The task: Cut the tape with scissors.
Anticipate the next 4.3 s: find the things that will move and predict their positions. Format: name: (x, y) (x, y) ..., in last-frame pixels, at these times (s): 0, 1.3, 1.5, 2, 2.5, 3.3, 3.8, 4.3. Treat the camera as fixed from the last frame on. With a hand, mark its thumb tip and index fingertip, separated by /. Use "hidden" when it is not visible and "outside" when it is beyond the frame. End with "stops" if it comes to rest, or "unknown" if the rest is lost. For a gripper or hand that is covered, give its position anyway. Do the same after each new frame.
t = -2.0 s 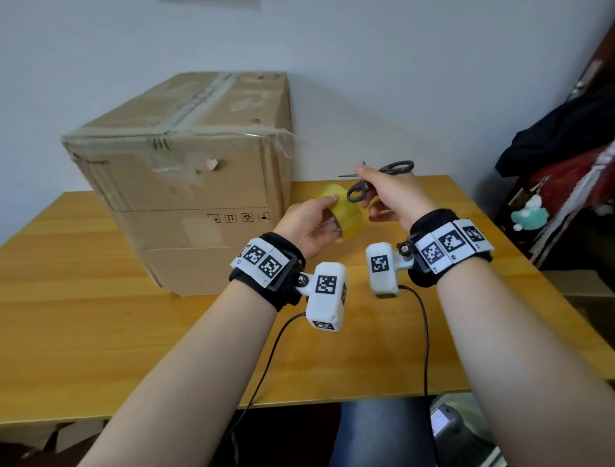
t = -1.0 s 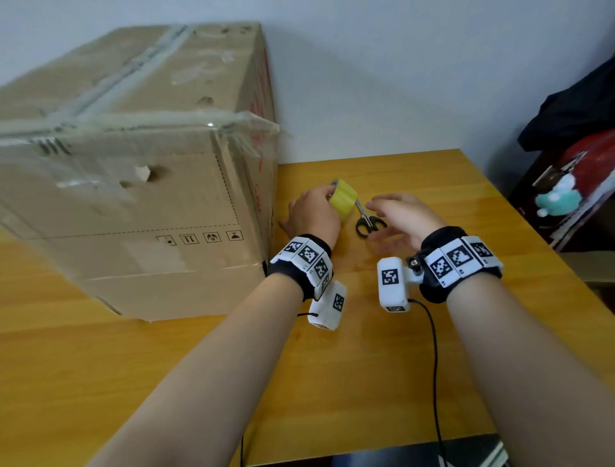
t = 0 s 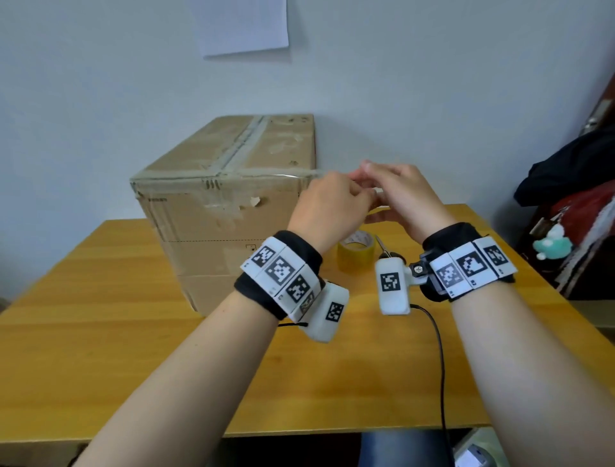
left hand: (370, 188)/(365, 215) (284, 140)/(286, 166) (280, 142)/(286, 166) (326, 159)/(288, 165) (310, 157)/(287, 169) (306, 153)/(286, 169) stops
right hand: (363, 163)/(348, 180) (326, 172)/(332, 178) (325, 173)/(331, 179) (312, 175)/(316, 192) (312, 181)/(316, 195) (308, 174)/(306, 192) (305, 189)/(306, 208) (311, 192)/(312, 213)

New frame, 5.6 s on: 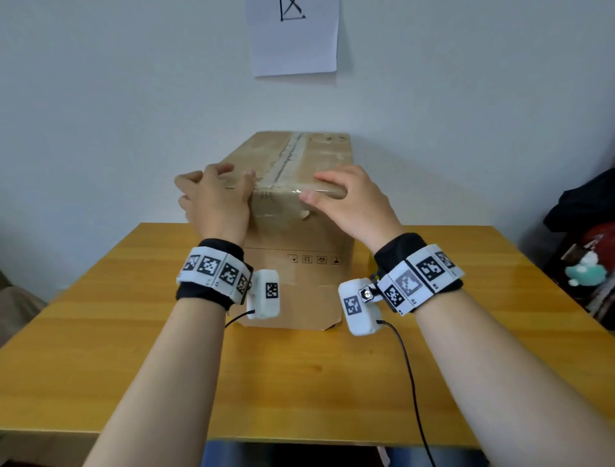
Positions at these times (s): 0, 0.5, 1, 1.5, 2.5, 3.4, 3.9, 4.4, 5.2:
cardboard box: (288, 226) (290, 229) (289, 242) (282, 228) (299, 212) (326, 209) (317, 208) (316, 202) (312, 203)
left hand: (247, 169)/(232, 170) (210, 180)/(206, 167) (246, 192)/(265, 192) (300, 199)/(311, 171) (270, 161)/(275, 180) (233, 179)/(236, 175) (224, 177)/(207, 166) (235, 189)/(235, 185) (240, 231)/(221, 233)
right hand: (303, 189)/(312, 175) (340, 174)/(354, 162) (352, 175)/(383, 161) (317, 193)/(317, 184) (306, 155)/(314, 179) (251, 197)/(244, 175) (382, 184)/(419, 164) (384, 228)/(402, 225) (389, 228)/(388, 248)

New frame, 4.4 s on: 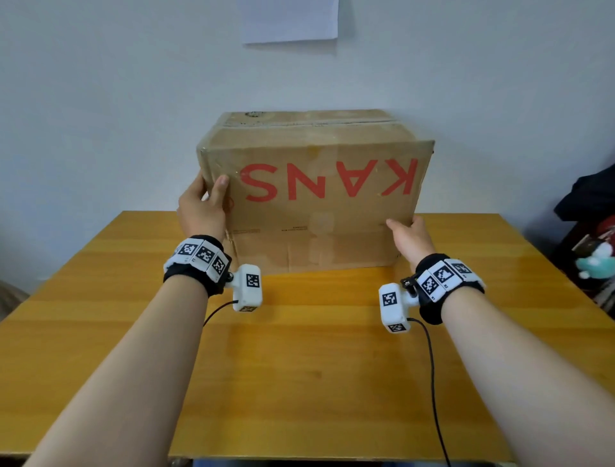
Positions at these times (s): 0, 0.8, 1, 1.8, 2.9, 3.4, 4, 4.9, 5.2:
cardboard box: (315, 191) (310, 192) (303, 181) (305, 224) (300, 182) (296, 188) stops
black-handled scissors: hidden hidden hidden hidden hidden (417, 252) (372, 303) (363, 310) (363, 310)
left hand: (221, 176)/(222, 172) (229, 224)/(208, 225) (205, 228)/(181, 213) (221, 268)/(220, 264) (203, 178)/(166, 173) (303, 223)/(254, 236) (325, 242)/(299, 252) (349, 257)/(343, 265) (355, 250)/(344, 250)
right hand: (389, 219)/(409, 215) (396, 221)/(394, 242) (420, 215)/(412, 233) (396, 256)/(413, 247) (423, 202)/(427, 179) (410, 261)/(404, 266) (350, 301)/(358, 315) (392, 252)/(390, 249) (397, 247)/(401, 253)

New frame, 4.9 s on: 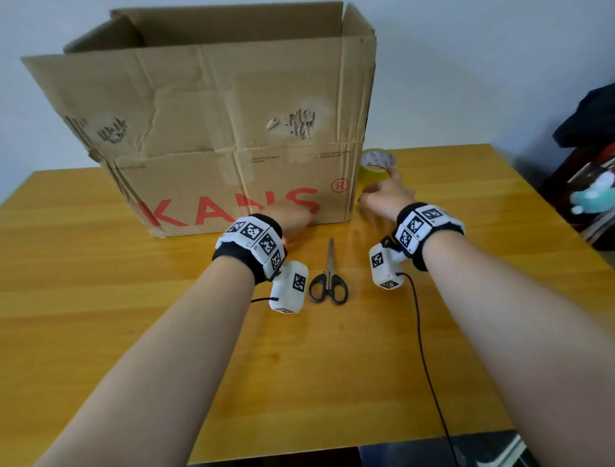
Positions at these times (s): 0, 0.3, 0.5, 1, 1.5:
yellow tape roll: (377, 167) (375, 170) (379, 190) (323, 230) (246, 271)
left hand: (310, 212)/(306, 222) (317, 204)/(307, 203) (318, 210)/(306, 214) (272, 220)/(272, 230) (237, 244)/(228, 243)
right hand: (363, 201)/(363, 197) (370, 194)/(375, 201) (373, 203)/(377, 198) (317, 225)/(325, 234) (266, 254)/(281, 266)

